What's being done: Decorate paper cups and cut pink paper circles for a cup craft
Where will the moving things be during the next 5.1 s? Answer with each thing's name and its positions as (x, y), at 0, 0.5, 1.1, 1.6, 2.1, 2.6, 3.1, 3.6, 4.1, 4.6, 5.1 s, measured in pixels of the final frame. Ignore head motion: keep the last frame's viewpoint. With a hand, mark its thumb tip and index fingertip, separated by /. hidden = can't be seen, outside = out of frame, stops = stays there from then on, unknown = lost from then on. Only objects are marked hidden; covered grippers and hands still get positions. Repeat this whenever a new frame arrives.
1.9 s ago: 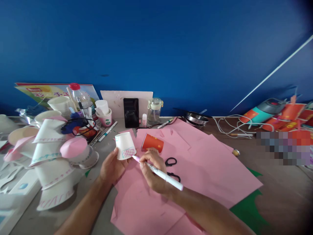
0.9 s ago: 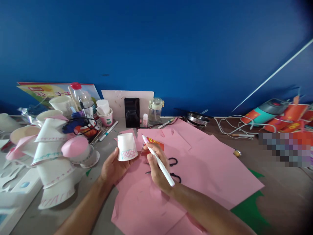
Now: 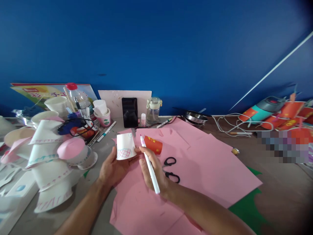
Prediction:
white marker with pink tip: (150, 164) (149, 165) (154, 169) (157, 171) (159, 169) (157, 170) (158, 169) (160, 167) (159, 165) (158, 168) (160, 165)
right hand: (141, 160)/(139, 147) (141, 161)/(138, 148) (148, 166)/(138, 157) (147, 167)/(139, 163) (150, 164)/(141, 164) (148, 166)/(140, 165) (147, 163)/(139, 164) (150, 161)/(141, 163) (150, 159)/(141, 162) (148, 162)/(139, 165) (150, 158)/(141, 163)

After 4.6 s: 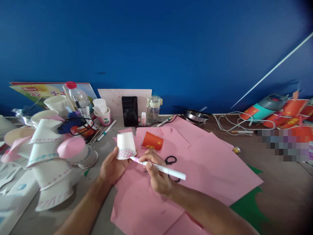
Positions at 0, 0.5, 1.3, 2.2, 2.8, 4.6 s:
white marker with pink tip: (158, 167) (160, 164) (154, 162) (155, 172) (159, 166) (159, 163)
left hand: (119, 146)/(130, 145) (118, 145)/(129, 143) (123, 145)/(134, 139) (126, 155)/(135, 143) (126, 153)/(135, 147) (129, 153)/(135, 146)
right hand: (148, 161)/(140, 164) (150, 157)/(141, 162) (148, 160)/(141, 146) (144, 162)/(142, 153) (145, 159)/(140, 160) (147, 157)/(141, 157)

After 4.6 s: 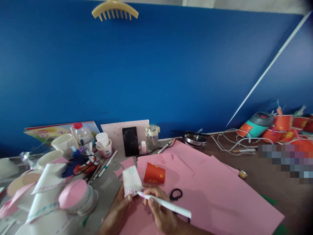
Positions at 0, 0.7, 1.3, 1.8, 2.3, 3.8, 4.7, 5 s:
white marker with pink tip: (164, 204) (166, 202) (164, 203) (165, 203) (167, 200) (166, 198) (166, 195) (167, 195)
left hand: (132, 193)/(138, 182) (132, 193)/(137, 180) (132, 194)/(136, 176) (132, 193)/(137, 179) (132, 194)/(138, 182) (132, 192)/(136, 177) stops
right hand: (151, 198)/(144, 197) (151, 195)/(145, 195) (149, 196)/(144, 197) (150, 195)/(145, 196) (153, 193)/(146, 197) (151, 192)/(147, 197) (153, 189)/(149, 195) (153, 188)/(150, 194)

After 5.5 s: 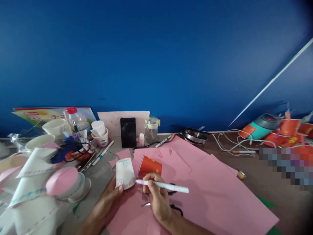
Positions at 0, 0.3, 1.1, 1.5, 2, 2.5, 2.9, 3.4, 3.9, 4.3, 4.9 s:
white marker with pink tip: (162, 185) (161, 188) (157, 196) (158, 195) (158, 195) (160, 191) (160, 191) (160, 194) stops
left hand: (124, 184)/(131, 168) (122, 180)/(127, 166) (122, 179)/(128, 166) (122, 179)/(129, 167) (122, 179)/(129, 171) (122, 178)/(128, 174) (122, 180)/(128, 177) (121, 176)/(130, 175) (123, 180)/(129, 174) stops
right hand: (150, 179)/(144, 183) (149, 182)/(143, 185) (142, 189)/(137, 191) (143, 187)/(138, 190) (143, 187)/(138, 190) (147, 184)/(141, 188) (147, 184)/(142, 189) (145, 186)/(140, 190) (143, 189)/(139, 192) (144, 188)/(139, 190) (143, 187)/(138, 189)

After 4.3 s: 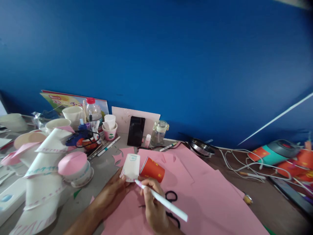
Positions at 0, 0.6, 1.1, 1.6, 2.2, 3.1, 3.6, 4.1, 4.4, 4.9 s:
white marker with pink tip: (161, 199) (161, 199) (160, 199) (163, 195) (163, 196) (163, 193) (163, 193) (164, 190) (161, 196) (160, 199)
right hand: (147, 187)/(141, 188) (146, 186)/(141, 187) (145, 187)/(141, 188) (150, 183)/(144, 187) (150, 184)/(143, 188) (151, 182)/(144, 186) (151, 182)/(144, 186) (154, 180)/(146, 183) (151, 183)/(146, 176) (149, 188)/(143, 180)

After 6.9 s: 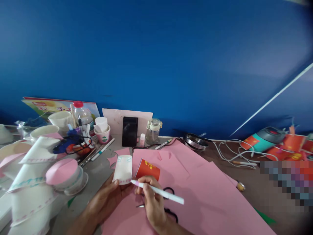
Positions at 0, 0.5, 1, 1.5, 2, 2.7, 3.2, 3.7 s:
left hand: (121, 179)/(127, 174) (120, 177)/(126, 174) (120, 177)/(126, 175) (121, 176)/(127, 174) (121, 175)/(126, 171) (121, 177)/(128, 166) stops

